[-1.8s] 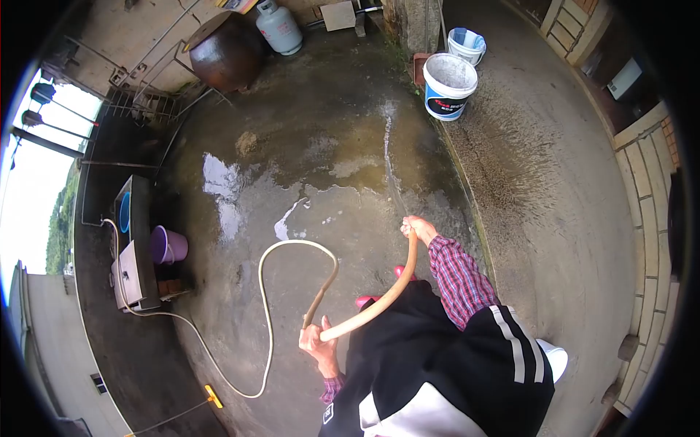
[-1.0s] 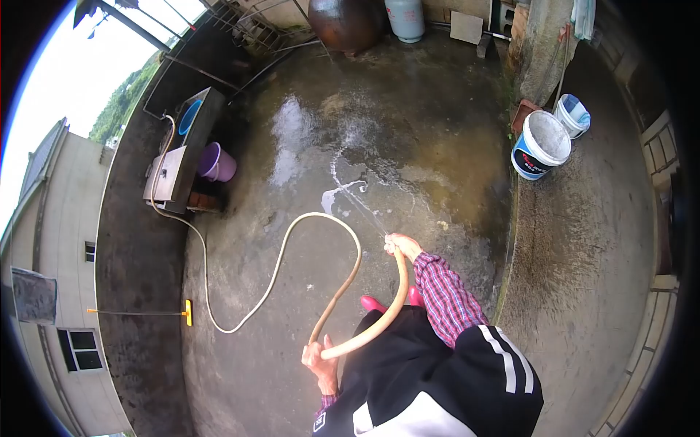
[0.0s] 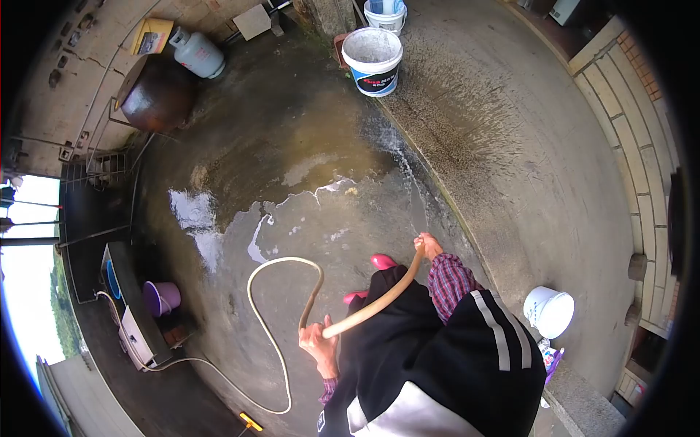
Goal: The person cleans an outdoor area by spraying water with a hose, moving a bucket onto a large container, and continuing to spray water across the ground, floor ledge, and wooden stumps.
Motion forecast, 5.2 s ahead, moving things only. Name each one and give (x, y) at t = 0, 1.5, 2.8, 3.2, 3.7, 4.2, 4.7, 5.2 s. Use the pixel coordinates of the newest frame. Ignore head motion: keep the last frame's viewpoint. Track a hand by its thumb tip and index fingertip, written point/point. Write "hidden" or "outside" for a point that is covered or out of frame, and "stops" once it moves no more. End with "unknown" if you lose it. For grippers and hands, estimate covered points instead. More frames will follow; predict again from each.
beige water hose: (383, 303) (355, 385) (381, 413) (353, 422) (367, 429) outside outside outside
left hand: (326, 320)/(323, 337) (314, 398)/(305, 407) (354, 429)/(341, 432) (315, 436)/(306, 435) outside outside outside outside
right hand: (416, 231)/(416, 234) (410, 314)/(410, 318) (440, 366)/(439, 366) (405, 383)/(403, 387) (420, 405)/(418, 405) (408, 405)/(407, 407) (378, 405)/(380, 407) (374, 405)/(372, 405)

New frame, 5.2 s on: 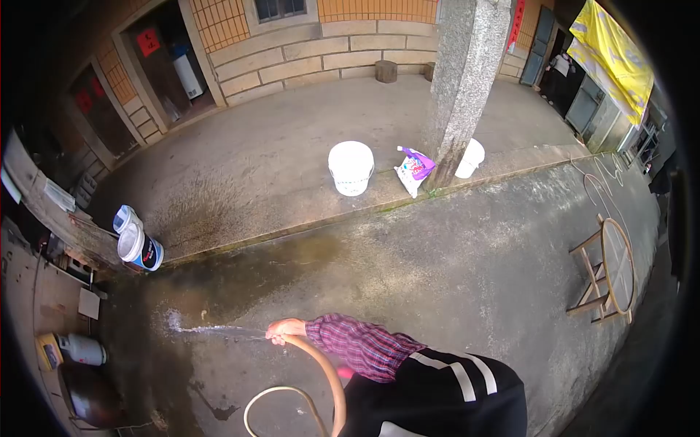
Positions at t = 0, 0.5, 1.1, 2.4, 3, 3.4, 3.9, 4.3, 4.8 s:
beige water hose: (335, 380) (325, 385) (258, 365) (185, 345) (184, 348) (183, 365) (183, 368) (194, 377) outside
left hand: (335, 412)/(328, 415) outside (270, 420)/(275, 427) (203, 379)/(211, 389) (201, 384)/(211, 393) (207, 392)/(215, 398) (207, 391)/(217, 400) (219, 407)/(229, 415) outside
right hand: (267, 335)/(271, 339) (248, 329)/(252, 328) (204, 318)/(208, 318) (152, 347)/(156, 347) (148, 344)/(150, 345) (149, 374)/(152, 375) (167, 397)/(170, 396) (175, 398)/(178, 397) (211, 436)/(215, 435)

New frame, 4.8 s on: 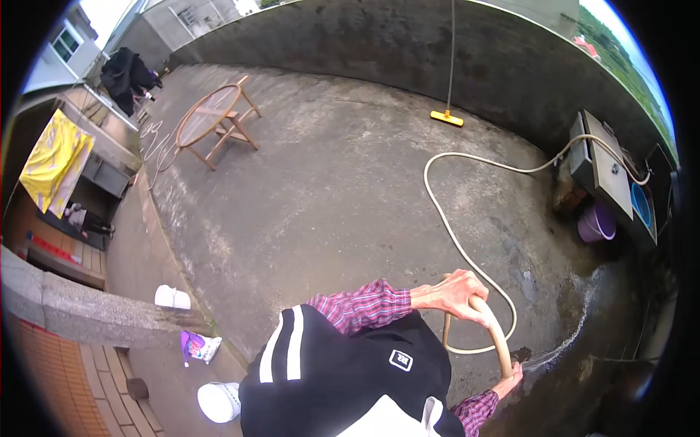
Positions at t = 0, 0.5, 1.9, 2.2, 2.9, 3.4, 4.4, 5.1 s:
beige water hose: (499, 339) (515, 287) (470, 232) (452, 246) (466, 247) (480, 219) (536, 174) (557, 167)
left hand: (483, 326)/(474, 305) (498, 255)/(483, 251) (427, 199)/(418, 204) (405, 190)/(395, 193) (459, 183)/(448, 178) (476, 168)/(471, 164) (525, 137)/(524, 138) (545, 144)/(542, 144)
right hand: (521, 364)/(518, 363) (563, 315)/(559, 312) (515, 240)/(513, 245) (516, 250)/(513, 248) (514, 294)/(511, 294) (538, 278)/(536, 278) (574, 227)/(571, 226) (588, 204)/(584, 208)

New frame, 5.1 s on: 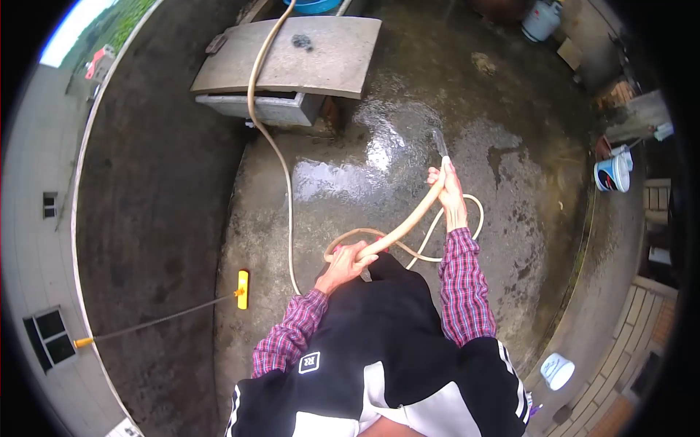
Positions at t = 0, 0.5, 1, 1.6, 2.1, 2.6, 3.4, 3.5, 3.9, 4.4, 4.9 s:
beige water hose: (405, 227) (369, 196) (456, 175) (474, 182) (466, 191) (479, 250) (453, 268) (454, 276) (460, 290) (478, 328) (538, 336)
left hand: (375, 258)/(365, 255) (351, 211)/(345, 211) (427, 189)/(415, 189) (446, 195)/(437, 197) (423, 198)/(413, 201) (454, 241)/(440, 233) (418, 217)/(420, 216) (424, 223)/(425, 222) (446, 248)/(441, 243) (463, 308)/(452, 304) (522, 343)/(516, 342)
right hand: (450, 162)/(445, 164) (442, 312)/(437, 313) (480, 199)/(472, 194) (517, 163)/(514, 165) (519, 174)/(517, 177) (517, 248)/(515, 251) (493, 309)/(491, 311) (489, 315)/(487, 316) (490, 320)/(488, 320) (503, 342)/(500, 341) (540, 343)/(540, 327)

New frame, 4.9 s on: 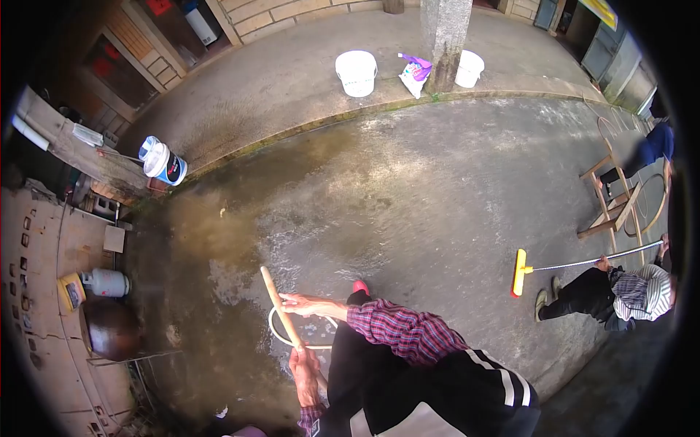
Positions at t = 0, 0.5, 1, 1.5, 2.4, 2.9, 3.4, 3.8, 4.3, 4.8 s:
beige water hose: (284, 317) (269, 237) (278, 168) (297, 136) (301, 122) (263, 139) (255, 131) (264, 116) (254, 121) (228, 155)
white bucket with blue lettering: (357, 73) (357, 73) (357, 73) (357, 73) (385, 88) (424, 104) (402, 98) (407, 79) (418, 95) (364, 89)
left hand: (301, 348)/(308, 346) (289, 257)/(291, 258) (298, 179)/(299, 182) (330, 138)/(323, 141) (325, 113)/(329, 118) (285, 136)/(287, 140) (271, 128)/(277, 136) (279, 121)/(280, 123) (276, 119)/(278, 123) (250, 147)/(253, 149)
right hand: (289, 308)/(284, 294) (360, 192)/(359, 197) (407, 132)/(406, 139) (370, 75)/(378, 87) (399, 93)/(401, 98) (433, 122)/(443, 120) (419, 103)/(419, 108) (426, 88)/(427, 98) (428, 97)/(428, 104) (386, 95)/(381, 90)

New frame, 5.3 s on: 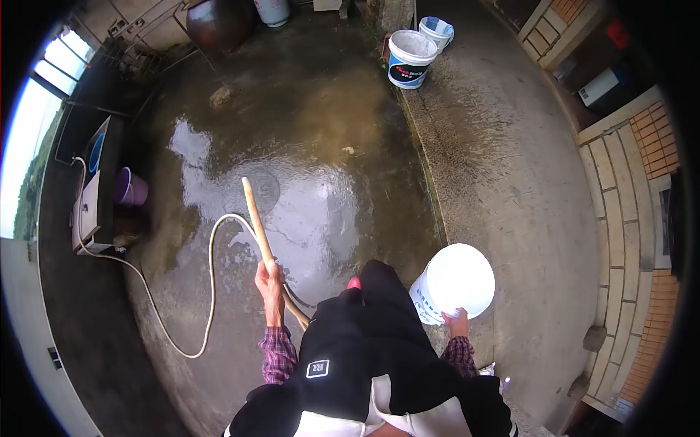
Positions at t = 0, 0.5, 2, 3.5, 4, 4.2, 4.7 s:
beige water hose: (259, 229) (221, 130) (209, 28) (201, 25) (216, 25) (228, 25) (257, 60)
white bucket with blue lettering: (454, 284) (410, 152) outside outside stops
left hand: (273, 262)/(277, 264) (235, 147)/(237, 152) (218, 28)/(220, 30) (206, 20)/(207, 22) (208, 26)/(208, 28) (215, 20)/(215, 23) (226, 55)/(222, 59)
right hand: (456, 311)/(455, 307) (422, 173)/(420, 179) outside outside (223, 19)/(225, 22) (247, 20)/(246, 22) (309, 60)/(308, 60)

